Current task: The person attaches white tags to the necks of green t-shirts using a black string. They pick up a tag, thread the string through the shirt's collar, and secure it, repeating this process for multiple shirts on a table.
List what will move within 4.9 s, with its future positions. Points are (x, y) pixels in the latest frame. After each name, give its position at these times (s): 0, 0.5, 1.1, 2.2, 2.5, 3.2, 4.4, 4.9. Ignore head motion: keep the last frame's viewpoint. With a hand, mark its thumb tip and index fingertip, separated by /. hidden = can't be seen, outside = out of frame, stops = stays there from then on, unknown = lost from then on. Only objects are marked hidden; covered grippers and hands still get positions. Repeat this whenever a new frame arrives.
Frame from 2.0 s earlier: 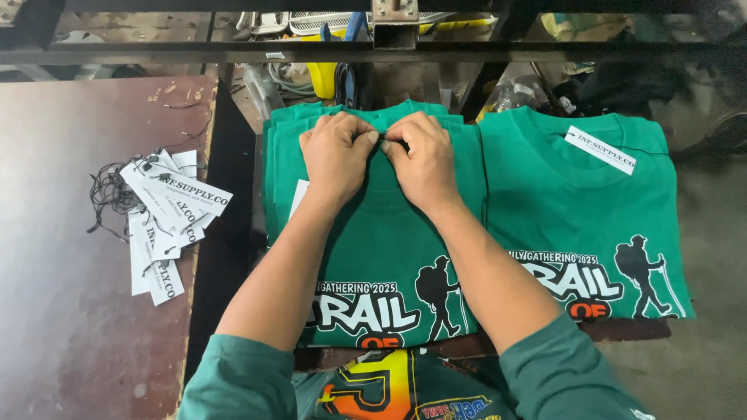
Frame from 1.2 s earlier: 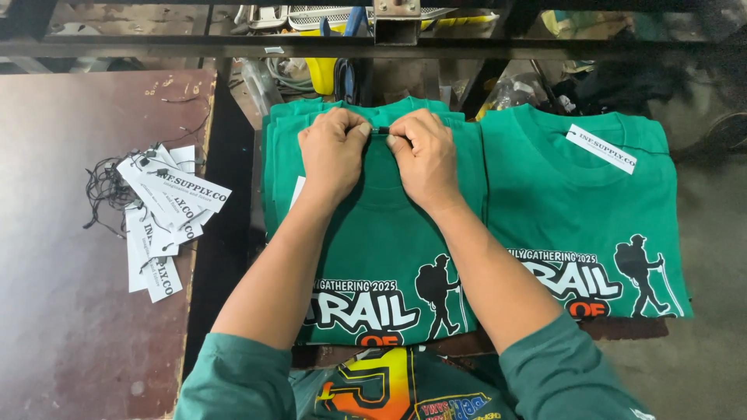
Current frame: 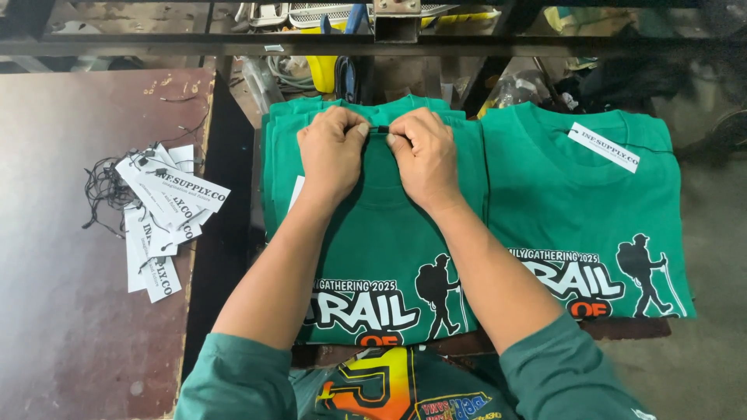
left hand: (364, 129)/(363, 131) (367, 130)/(363, 134) (367, 132)/(362, 136) (372, 132)/(366, 135) (372, 131)/(370, 135) (373, 134)/(369, 136) (373, 133)/(369, 133) (380, 133)/(375, 134)

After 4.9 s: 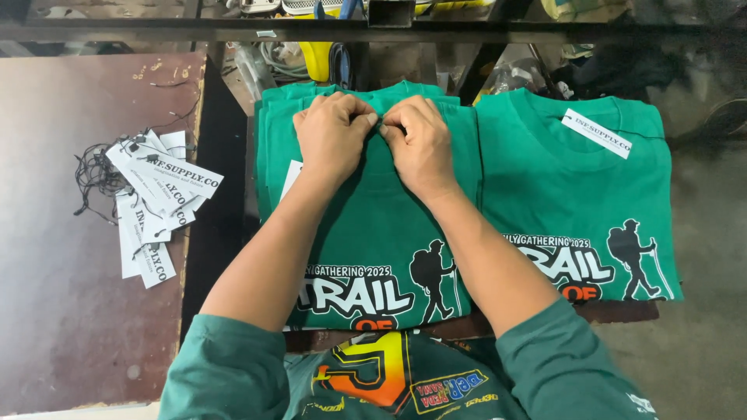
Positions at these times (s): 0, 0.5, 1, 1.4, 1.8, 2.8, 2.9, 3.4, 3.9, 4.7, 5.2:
white tag with black string: (292, 180) (292, 174) (291, 173) (290, 172) (291, 172) hidden hidden hidden hidden hidden (301, 215)

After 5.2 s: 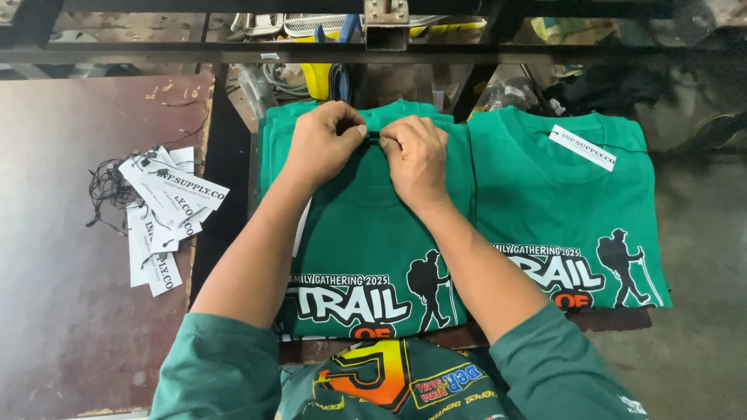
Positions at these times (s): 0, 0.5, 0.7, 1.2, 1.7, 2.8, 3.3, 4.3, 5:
white tag with black string: (302, 224) (302, 225) (301, 227) hidden hidden hidden (368, 171) (391, 152) (388, 171)
left hand: (362, 132)/(362, 126) (361, 130)/(362, 129) (364, 136)/(361, 134) (365, 135)/(362, 133) (364, 137)/(359, 138) (371, 140)/(365, 136) (387, 116)/(383, 117) (369, 120)/(363, 114) (477, 254)/(462, 239)
right hand: (380, 140)/(384, 142) (379, 139)/(385, 143) (379, 140)/(385, 143) (380, 138)/(385, 142) (378, 140)/(384, 142) (389, 131)/(387, 137) (532, 119)/(526, 118) (513, 167)/(506, 167) (472, 176)/(479, 154)

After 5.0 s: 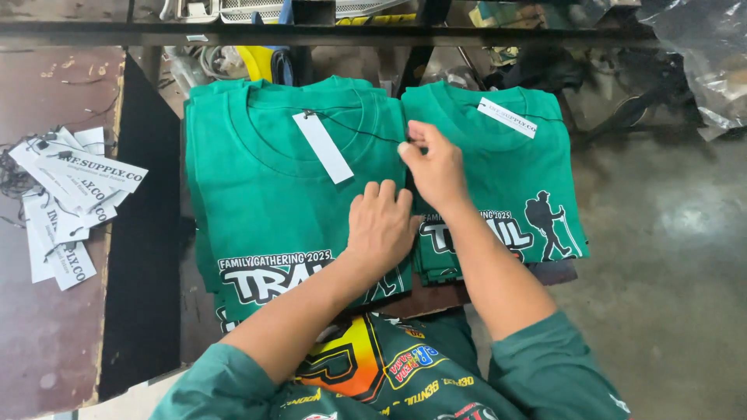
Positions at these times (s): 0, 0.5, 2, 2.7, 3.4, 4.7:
folded green printed t-shirt: (301, 198) (301, 198) (304, 199) (347, 188) (351, 190) (503, 174)
white tag with black string: (323, 147) (324, 144) (321, 141) (345, 128) (352, 132) (502, 125)
left hand: (416, 222)/(400, 208) (387, 286)/(399, 256) (380, 279)/(383, 269) (305, 294)/(319, 277) (330, 298)/(338, 279) (492, 257)/(498, 243)
right hand: (406, 147)/(411, 125) (412, 151)/(408, 153) (382, 145)/(394, 110) (412, 126)/(423, 88) (415, 135)/(426, 98) (558, 143)/(567, 110)

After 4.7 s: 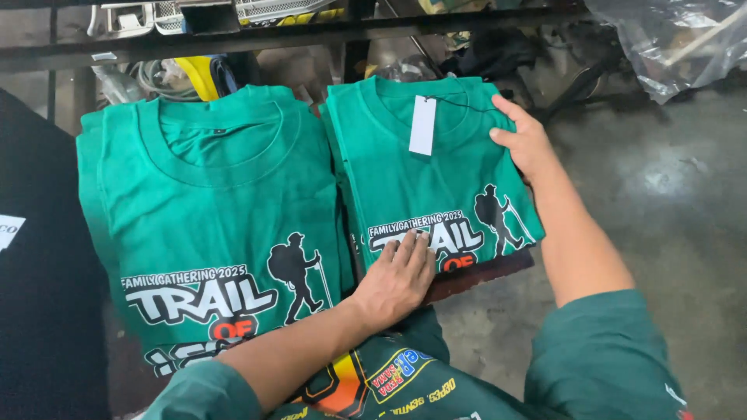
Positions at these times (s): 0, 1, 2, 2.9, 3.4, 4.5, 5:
white tag with black string: (423, 125) (402, 130) stops
white tag with black string: (8, 231) (8, 231) outside outside outside outside (150, 152)
left hand: (427, 266)/(431, 251) outside outside outside outside outside (111, 198)/(106, 194)
right hand: (493, 133)/(499, 98) (115, 133)/(82, 112) outside outside outside (61, 222)/(45, 225) (243, 143)/(236, 130)

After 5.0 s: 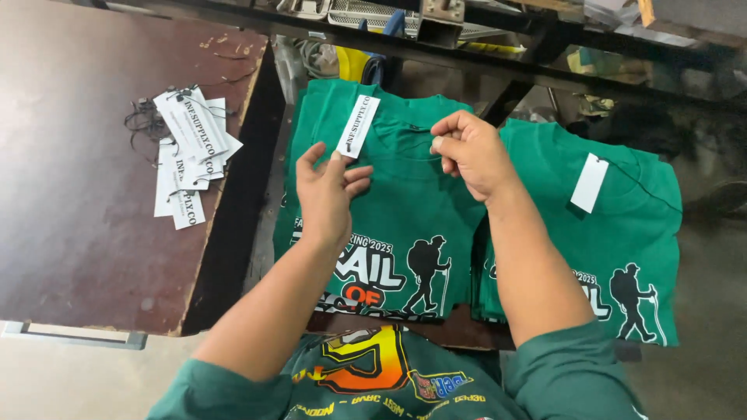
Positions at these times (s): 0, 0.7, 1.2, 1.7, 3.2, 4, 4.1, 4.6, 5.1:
white tag with black string: (357, 126) (357, 126) (357, 128) (354, 131) (347, 121) (349, 109) stops
left hand: (337, 153)/(321, 147) (396, 175)/(396, 175) (386, 187)/(387, 187) (357, 189)/(358, 189) (399, 177)/(391, 179) (396, 150)/(388, 151) (400, 124)/(393, 125) (396, 104)/(396, 106) (391, 103)/(397, 106)
right hand: (436, 144)/(435, 132) (442, 186)/(440, 177) (398, 207)/(400, 183) (412, 197)/(406, 197) (423, 121)/(423, 113) (423, 121)/(418, 114) (425, 120)/(418, 114) (420, 120)/(421, 120) (422, 121)/(427, 122)

